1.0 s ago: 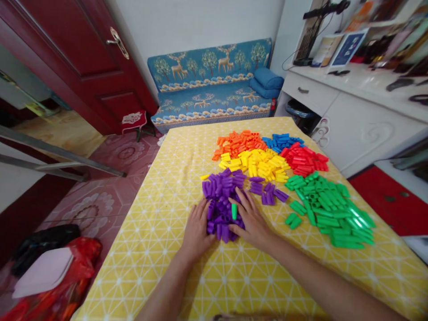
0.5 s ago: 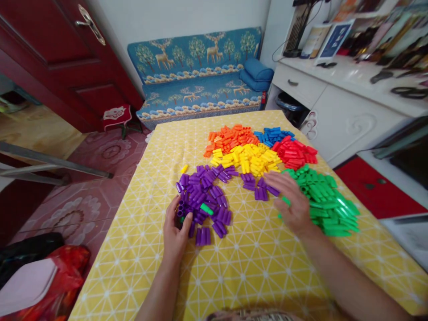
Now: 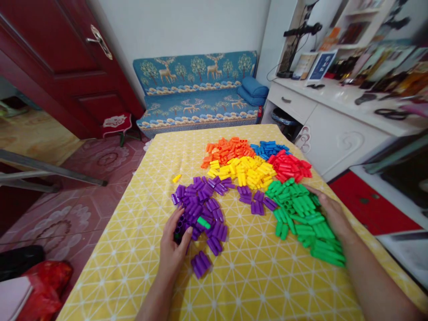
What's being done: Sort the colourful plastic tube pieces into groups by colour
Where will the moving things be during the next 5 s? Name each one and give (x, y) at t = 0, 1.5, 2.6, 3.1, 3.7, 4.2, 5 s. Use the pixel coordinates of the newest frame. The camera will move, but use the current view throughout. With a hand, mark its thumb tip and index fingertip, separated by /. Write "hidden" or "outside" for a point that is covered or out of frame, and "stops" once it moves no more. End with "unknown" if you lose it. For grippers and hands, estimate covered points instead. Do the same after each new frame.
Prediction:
purple tube pieces: (199, 214) (194, 226) (181, 237) stops
green tube pieces: (304, 217) (231, 225) stops
red tube pieces: (290, 167) (277, 173) (234, 204) stops
yellow tube pieces: (246, 171) (246, 171) (246, 171) (246, 171) (218, 183) (218, 205) (218, 205)
blue tube pieces: (269, 150) (269, 150) (269, 150) (269, 153) (243, 164) (243, 180) (243, 180)
orange tube pieces: (227, 151) (227, 151) (227, 151) (232, 148) (224, 151) (212, 175) (214, 183)
left hand: (191, 228)/(184, 210) (189, 188)/(186, 177) (188, 168)/(190, 164) (219, 144)/(214, 142) (220, 164)/(221, 162) (199, 175)/(204, 177) (218, 169)/(218, 154)
right hand: (318, 195)/(304, 187) (281, 166)/(277, 164) (275, 141)/(273, 142) (265, 139)/(263, 142) (231, 163)/(230, 157) (231, 148)/(226, 152) (211, 161)/(209, 160)

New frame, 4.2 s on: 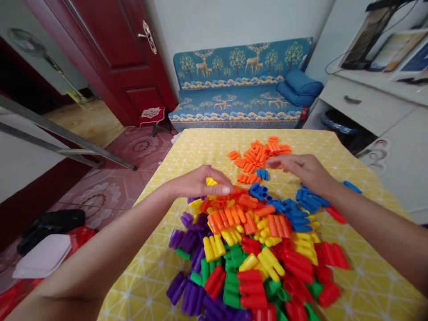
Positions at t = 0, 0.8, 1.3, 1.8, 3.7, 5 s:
heap of mixed-colour tube pieces: hidden hidden (255, 246) (251, 241) (249, 241) (247, 239)
left hand: (230, 193)/(235, 194) (253, 184)/(253, 163) (206, 223)/(212, 194) (215, 199)/(215, 178) (239, 289)/(228, 229) (235, 244)/(231, 187)
right hand: (280, 161)/(268, 163) (243, 171)/(240, 168) (327, 207)/(315, 190) (289, 201)/(280, 183) (257, 291)/(275, 235) (253, 230)/(252, 198)

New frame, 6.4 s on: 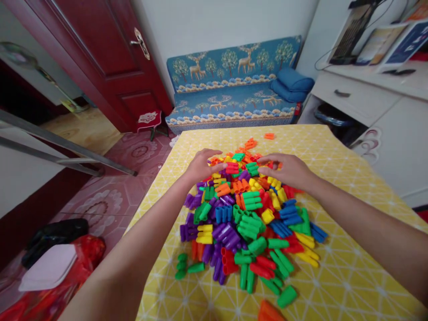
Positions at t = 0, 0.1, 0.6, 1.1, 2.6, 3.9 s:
heap of mixed-colour tube pieces: (246, 218) (247, 219) (245, 226) (245, 234) (214, 238) (211, 239)
left hand: (227, 167)/(222, 154) (226, 161)/(221, 153) (245, 174)/(242, 155) (211, 262)/(214, 229) (169, 229)/(163, 208) (157, 225)/(161, 209)
right hand: (258, 172)/(257, 163) (256, 159)/(257, 154) (235, 164)/(232, 162) (299, 233)/(293, 203) (206, 229)/(211, 197) outside/(283, 279)

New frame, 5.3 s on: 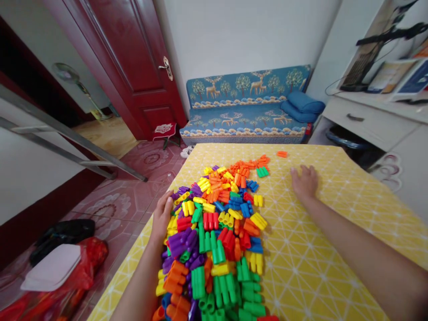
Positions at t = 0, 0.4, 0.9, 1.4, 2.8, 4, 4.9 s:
heap of mixed-colour tube pieces: (213, 239) (215, 234) (213, 239) (215, 242) (237, 255) (258, 250) (261, 244)
left hand: (172, 198)/(174, 193) (179, 198)/(179, 193) (179, 198)/(179, 193) (178, 198)/(179, 192) (224, 192)/(224, 189) (222, 183)/(220, 175) (235, 167)/(235, 165)
right hand: (293, 168)/(297, 167) (269, 151)/(271, 150) (240, 173)/(231, 170) (228, 162)/(224, 164) (271, 221)/(274, 201) (299, 211)/(289, 202) (301, 210)/(289, 203)

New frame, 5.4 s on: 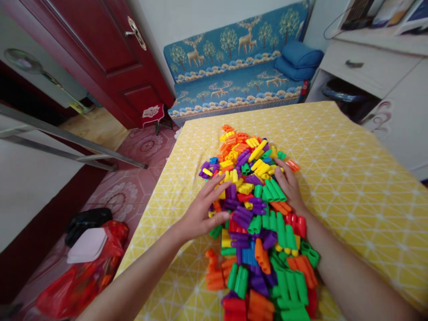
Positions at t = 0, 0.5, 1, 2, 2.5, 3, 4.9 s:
heap of mixed-colour tube pieces: (255, 218) (253, 220) (250, 204) (250, 195) (250, 193) (247, 194) (236, 216)
left hand: (230, 219)/(232, 185) outside/(221, 284) (259, 297)/(266, 261) outside/(257, 311) (209, 198)/(211, 189) (210, 174)/(210, 164) (202, 173)/(206, 166)
right hand: (277, 168)/(274, 160) (322, 299)/(327, 241) (269, 282)/(266, 255) outside/(265, 299) (287, 187)/(284, 170) (273, 153)/(266, 149) unknown

